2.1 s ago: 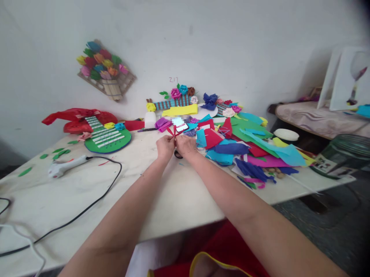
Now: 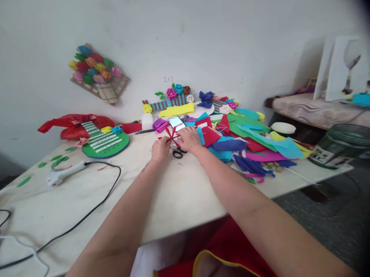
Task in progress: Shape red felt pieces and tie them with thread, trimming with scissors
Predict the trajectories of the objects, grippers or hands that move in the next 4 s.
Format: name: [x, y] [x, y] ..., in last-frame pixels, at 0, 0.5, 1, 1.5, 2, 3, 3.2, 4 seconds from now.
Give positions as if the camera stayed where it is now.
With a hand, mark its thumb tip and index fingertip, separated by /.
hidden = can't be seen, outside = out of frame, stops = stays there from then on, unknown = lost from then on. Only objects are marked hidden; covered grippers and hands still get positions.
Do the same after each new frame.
right hand: [179, 138]/[177, 135] [177, 140]/[176, 140] [176, 141]/[176, 141] [175, 139]/[175, 142] [176, 141]/[176, 142] [176, 141]/[176, 142] [175, 142]/[176, 142] [178, 130]/[177, 133]

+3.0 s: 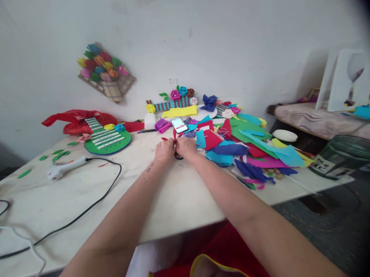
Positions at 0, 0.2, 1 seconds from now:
left hand: [173, 144]/[173, 144] [173, 146]/[173, 145] [168, 137]/[168, 137]
right hand: [177, 142]/[178, 143] [177, 143]/[177, 143] [181, 132]/[179, 135]

